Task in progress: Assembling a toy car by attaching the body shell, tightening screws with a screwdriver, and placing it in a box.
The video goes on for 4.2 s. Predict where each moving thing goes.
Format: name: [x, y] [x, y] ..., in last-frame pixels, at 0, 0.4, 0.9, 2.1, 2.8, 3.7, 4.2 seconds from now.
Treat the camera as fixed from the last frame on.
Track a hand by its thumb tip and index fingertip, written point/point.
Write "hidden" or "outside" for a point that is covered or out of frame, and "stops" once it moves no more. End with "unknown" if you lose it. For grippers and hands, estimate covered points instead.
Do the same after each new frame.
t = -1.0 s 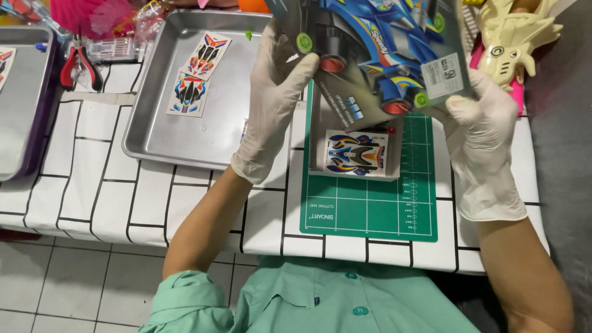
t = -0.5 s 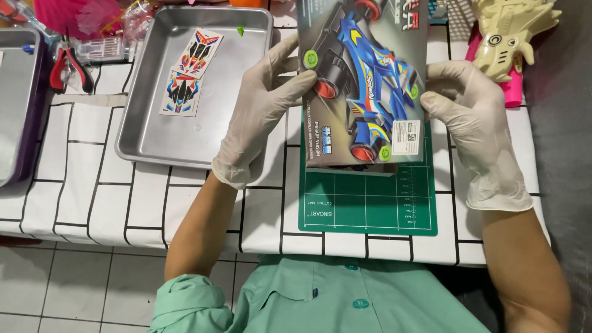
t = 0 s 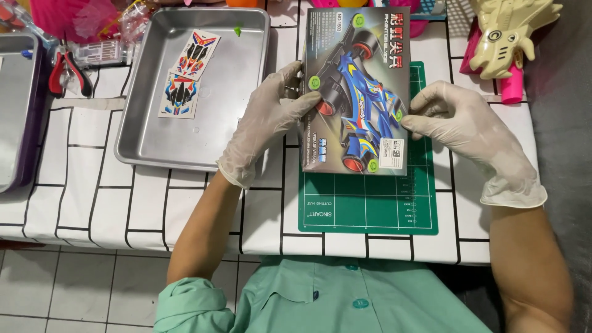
toy car box lid with blue race car picture: [356, 91] [355, 93] [352, 96] [352, 109] [351, 113] [355, 110] [356, 111]
left hand: [321, 92]/[317, 65] [321, 84]/[313, 65] [321, 87]/[310, 68] [375, 31]/[352, 52] [383, 43]/[368, 30] [327, 117]/[314, 112] [327, 116]/[317, 107]
right hand: [404, 121]/[411, 114] [400, 115]/[407, 113] [395, 116]/[402, 116] [395, 120]/[402, 109] [387, 124]/[394, 115] [388, 117]/[393, 92] [386, 123]/[389, 99]

